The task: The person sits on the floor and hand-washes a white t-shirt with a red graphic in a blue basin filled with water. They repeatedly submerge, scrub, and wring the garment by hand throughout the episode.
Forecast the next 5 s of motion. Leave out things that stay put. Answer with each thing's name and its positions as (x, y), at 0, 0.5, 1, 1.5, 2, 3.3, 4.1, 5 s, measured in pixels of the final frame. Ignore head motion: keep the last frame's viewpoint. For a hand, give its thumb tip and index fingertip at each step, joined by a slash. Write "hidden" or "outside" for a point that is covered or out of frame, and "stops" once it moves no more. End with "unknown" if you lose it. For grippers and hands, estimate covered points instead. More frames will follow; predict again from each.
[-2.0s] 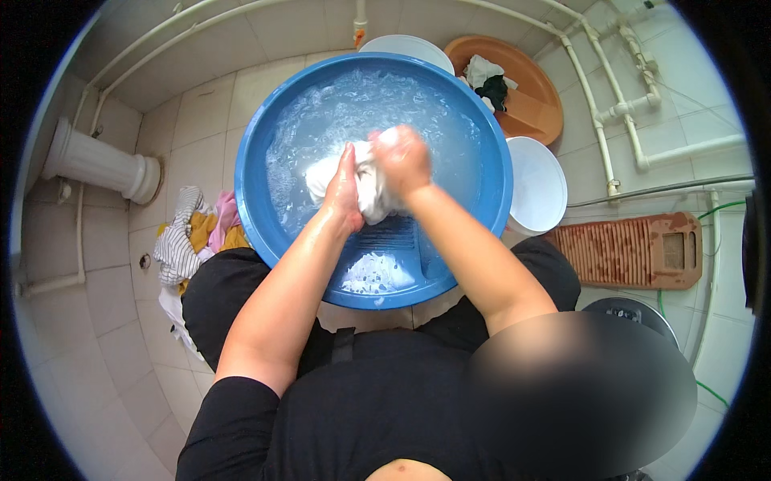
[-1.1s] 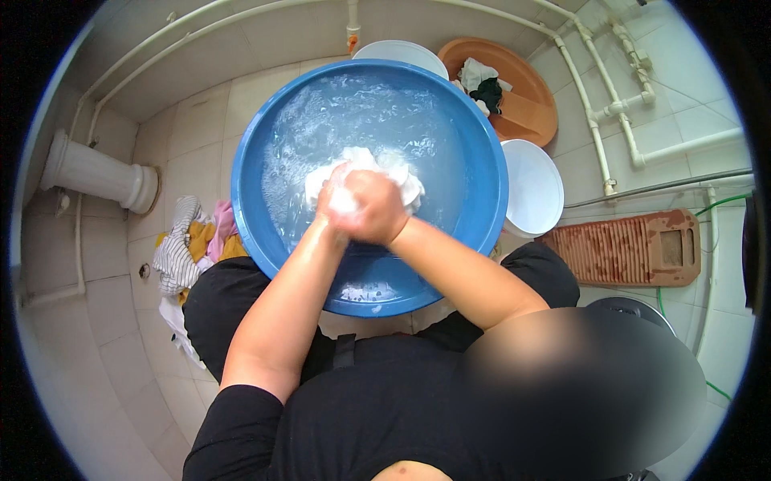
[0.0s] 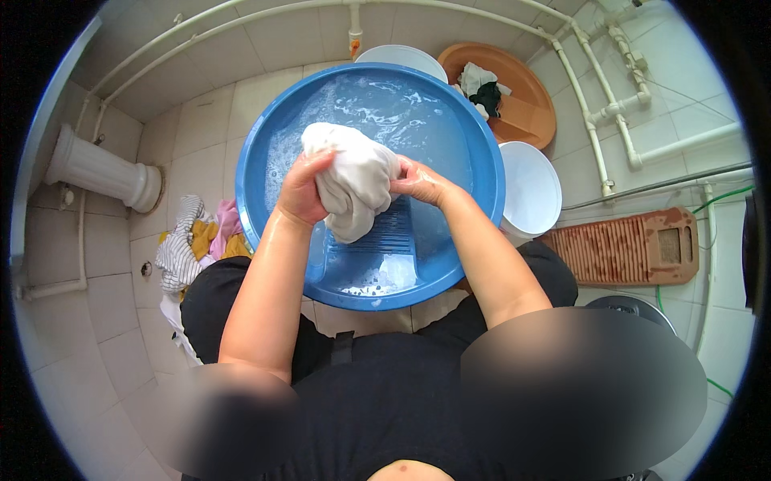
white t-shirt with red graphic: (354, 178) (379, 190) (359, 193) (366, 194) (378, 192) (376, 201) (363, 190) (360, 190)
left hand: (329, 153)/(352, 137) (346, 171)/(363, 169) (322, 149)/(353, 149) (345, 162)/(367, 163) (350, 161)/(363, 161) (398, 207)/(397, 197) (350, 178)/(372, 172) (279, 149)/(317, 137)
right hand: (382, 181)/(373, 166) (412, 169)/(431, 161) (344, 191)/(344, 167) (338, 191)/(349, 178) (404, 160)/(422, 155) (375, 153)/(387, 161) (345, 208)/(358, 201) (401, 148)/(387, 158)

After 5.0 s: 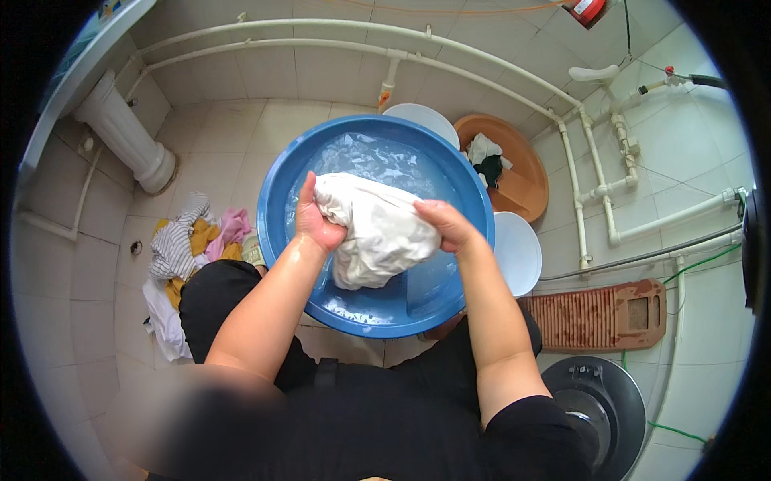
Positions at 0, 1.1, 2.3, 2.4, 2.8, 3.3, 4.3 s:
white t-shirt with red graphic: (376, 228) (381, 222) (389, 249) (389, 245) (388, 236) (391, 241) (383, 241)
left hand: (318, 173)/(351, 173) (358, 200)/(383, 206) (364, 198)/(383, 205) (356, 199)/(380, 206) (369, 213)/(390, 216) (356, 206)/(372, 209) (376, 211)/(393, 218)
right hand: (418, 200)/(403, 207) (342, 257)/(354, 248) (386, 210)/(389, 203) (359, 229)/(366, 216) (363, 225)/(376, 227) (414, 217)/(430, 212) (384, 207)/(393, 218)

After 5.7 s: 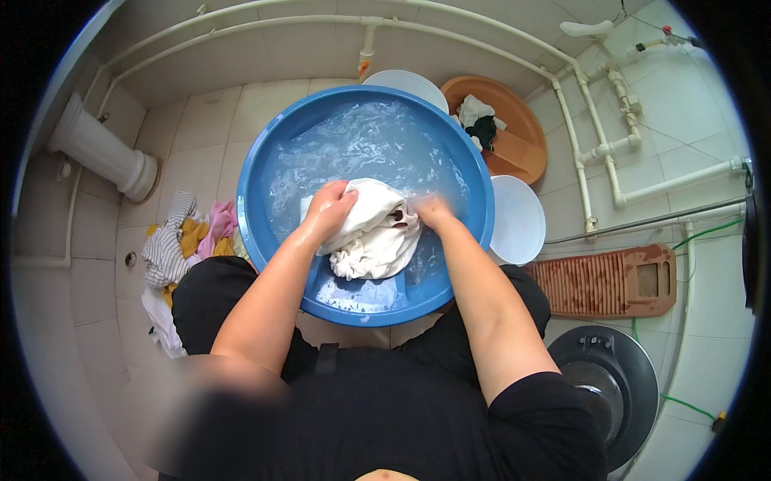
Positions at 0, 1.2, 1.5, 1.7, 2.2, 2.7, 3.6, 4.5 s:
white t-shirt with red graphic: (373, 228) (377, 227) (373, 221) (351, 212) (358, 216) (374, 225) (364, 215) (375, 205)
left hand: (355, 193)/(351, 186) (354, 188)/(358, 191) (343, 179)/(354, 180) (329, 179)/(344, 179) (341, 192)/(356, 195) (345, 193)/(340, 185) (335, 188)/(356, 193) (304, 171)/(295, 163)
right hand: (404, 201)/(408, 200) (405, 193)/(415, 193) (386, 177)/(391, 171) (334, 220)/(337, 201) (325, 220)/(336, 213) (399, 201)/(409, 196) (329, 225)/(341, 217) (425, 178)/(433, 170)

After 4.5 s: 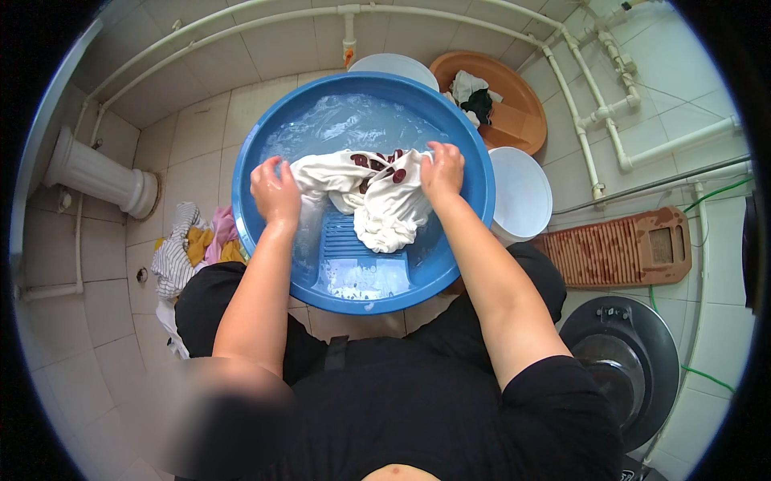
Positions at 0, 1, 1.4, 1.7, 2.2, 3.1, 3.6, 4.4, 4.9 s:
white t-shirt with red graphic: (373, 190) (359, 176) (352, 170) (350, 185) (352, 191) (342, 202) (364, 207) (350, 194) (358, 206)
left hand: (297, 165)/(288, 158) (334, 204)/(322, 189) (337, 213)/(334, 187) (340, 218)/(341, 203) (350, 211)/(334, 186) (335, 178)/(358, 179) (339, 175)/(368, 177) (338, 180)/(356, 182) (345, 176)/(369, 178)
right hand: (422, 157)/(429, 149) (396, 196)/(405, 179) (387, 205)/(400, 193) (379, 197)/(387, 197) (402, 185)/(412, 174) (342, 189)/(358, 192) (397, 151)/(408, 166) (329, 212)/(345, 203) (376, 165)/(387, 172)

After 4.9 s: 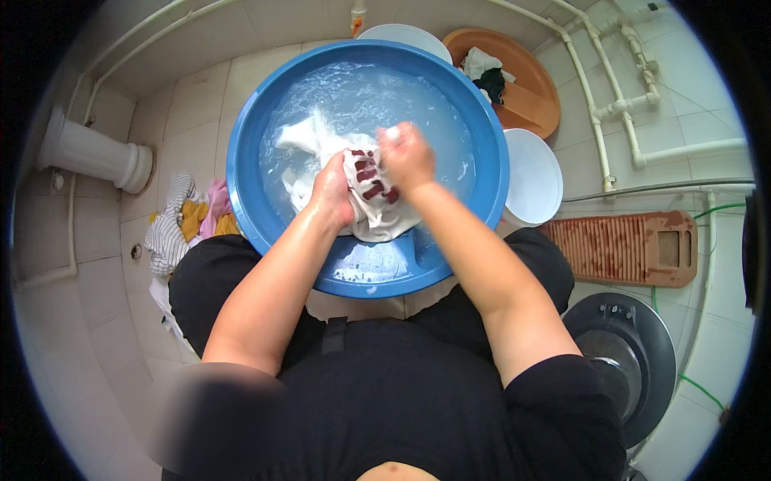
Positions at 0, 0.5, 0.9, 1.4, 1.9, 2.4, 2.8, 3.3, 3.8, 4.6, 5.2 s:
white t-shirt with red graphic: (361, 180) (371, 179) (365, 173) (357, 171) (351, 143) (333, 139) (333, 145) (338, 136) (330, 136) (346, 136) (336, 134)
left hand: (349, 148)/(375, 151) (336, 149)/(360, 144) (326, 157)/(347, 153) (315, 137)/(340, 131) (348, 154)/(344, 155) (338, 132)/(368, 140) (344, 153)/(362, 152) (311, 144)/(325, 141) (329, 144)/(351, 151) (341, 144)/(352, 143) (333, 154)/(351, 154)
right hand: (384, 138)/(395, 146) (408, 145)/(421, 142) (320, 194)/(326, 181) (362, 138)/(375, 132) (415, 157)/(432, 161) (329, 222)/(323, 213) (331, 177)/(340, 184) (394, 173)/(401, 163) (316, 224)/(316, 207) (417, 139)/(423, 153) (312, 205)/(326, 199)

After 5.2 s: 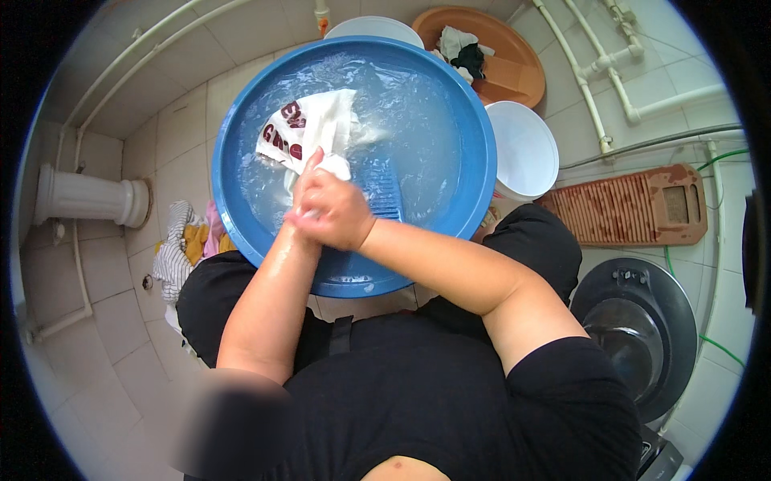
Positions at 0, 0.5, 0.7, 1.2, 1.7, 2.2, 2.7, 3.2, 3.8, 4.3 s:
white t-shirt with red graphic: (313, 138) (319, 141) (320, 137) (333, 136) (319, 138) (334, 144) (355, 140) (372, 140) (371, 145) (367, 162)
left hand: (315, 158)/(333, 155) (326, 160)/(342, 159) (324, 155)/(343, 155) (310, 146)/(326, 142) (306, 142)/(335, 144) (374, 168)/(382, 172) (319, 156)/(334, 156) (314, 159)/(319, 157) (400, 199)/(394, 196) (304, 159)/(297, 158)
right hand: (299, 212)/(313, 204) (340, 163)/(343, 170) (326, 174)/(330, 180) (406, 133)/(418, 147) (298, 208)/(310, 197) (361, 143)/(377, 153) (411, 109)/(419, 104) (393, 145)/(407, 136) (340, 147)/(336, 139) (380, 158)/(396, 147)

